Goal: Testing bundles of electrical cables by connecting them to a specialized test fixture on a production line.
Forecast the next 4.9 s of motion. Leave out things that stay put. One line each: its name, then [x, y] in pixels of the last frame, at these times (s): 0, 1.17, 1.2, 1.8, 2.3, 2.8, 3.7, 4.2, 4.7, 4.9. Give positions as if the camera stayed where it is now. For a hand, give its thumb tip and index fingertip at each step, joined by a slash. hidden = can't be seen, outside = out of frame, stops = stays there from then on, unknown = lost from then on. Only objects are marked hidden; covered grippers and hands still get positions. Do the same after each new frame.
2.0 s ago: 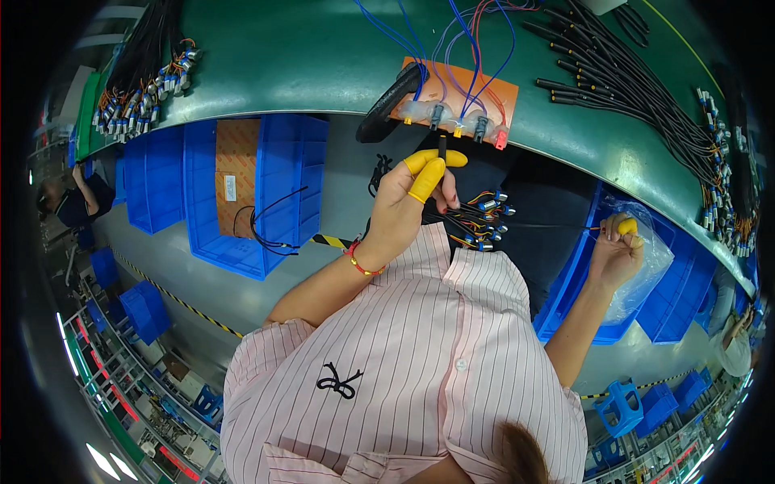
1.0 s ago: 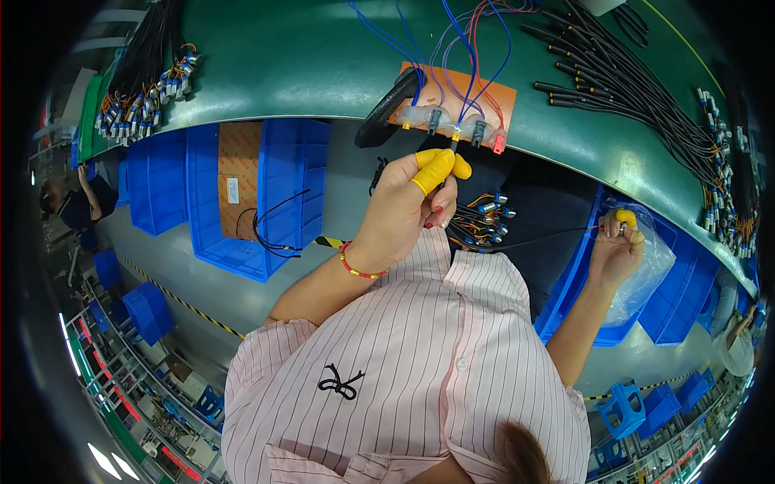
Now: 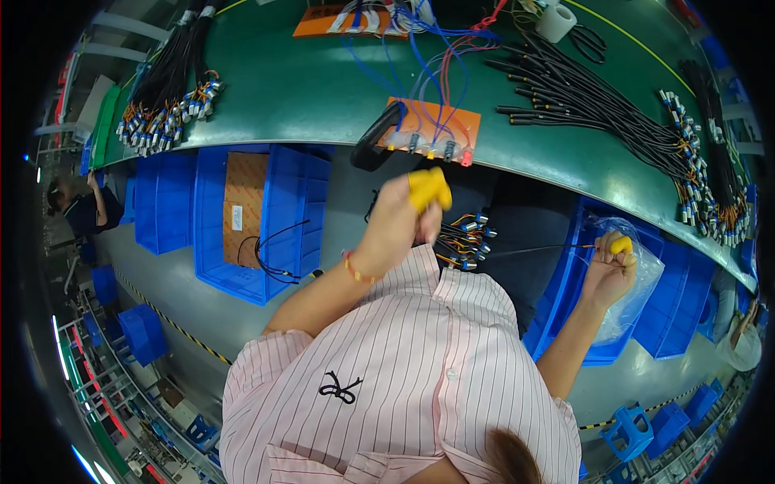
black cable with metal connector: [503, 253] [584, 157] [582, 157] [576, 157] stops
black cable with metal connector: hidden hidden hidden [445, 262] [480, 219] [519, 256] [470, 272] [465, 283] [464, 288] [467, 289]
left hand: [440, 192]/[449, 214] [442, 233]/[442, 222] [442, 233]/[442, 223] [436, 259]/[439, 247] [431, 223]/[441, 211] [435, 188]/[450, 175] [429, 182]/[447, 196] [414, 178]/[435, 189] stops
right hand: [626, 254]/[618, 259] [690, 144]/[695, 137] [684, 149]/[689, 139] [462, 265]/[466, 255] [576, 245]/[565, 245] [655, 265]/[648, 247] [596, 235]/[585, 243] [592, 230]/[580, 232] stops

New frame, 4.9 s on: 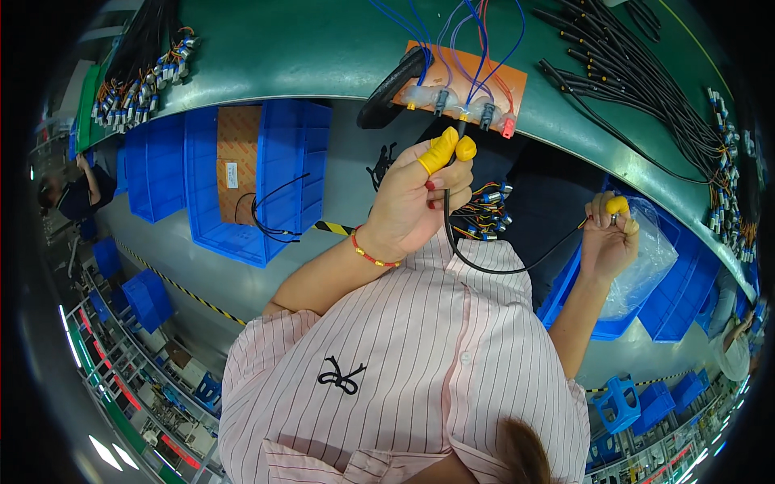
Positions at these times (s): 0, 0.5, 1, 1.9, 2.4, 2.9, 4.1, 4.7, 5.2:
black cable with metal connector: [490, 271] [501, 259] [535, 271] [634, 117] [612, 103] [636, 115] stops
black cable with metal connector: hidden hidden hidden hidden hidden [496, 204] [522, 259] [518, 258] [518, 267]
left hand: [443, 136]/[465, 155] [451, 123]/[477, 144] [493, 201]/[505, 222] [463, 204]/[469, 190] [475, 200]/[475, 191] [497, 201]/[501, 193] [462, 153]/[478, 154] [456, 143]/[471, 150] [450, 138]/[475, 145]
right hand: [625, 220]/[614, 214] [639, 245]/[628, 251] [681, 276]/[674, 274] [731, 197]/[731, 181] [708, 146]/[722, 143] [553, 216]/[551, 198] [660, 243]/[651, 243] [661, 234]/[643, 217] [657, 232]/[640, 216]

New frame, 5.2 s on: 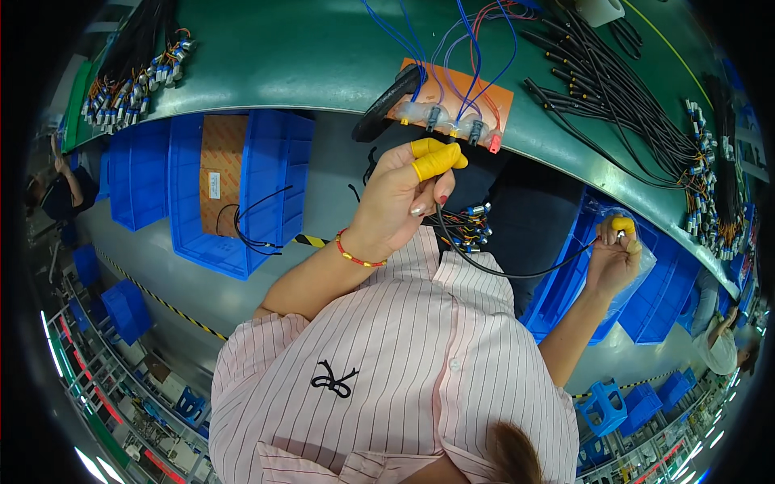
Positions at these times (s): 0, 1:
black cable with metal connector: [503, 275] [522, 296]
left hand: [439, 152]/[462, 159] [474, 222]/[482, 241]
right hand: [635, 237]/[618, 223] [660, 274]/[649, 275]

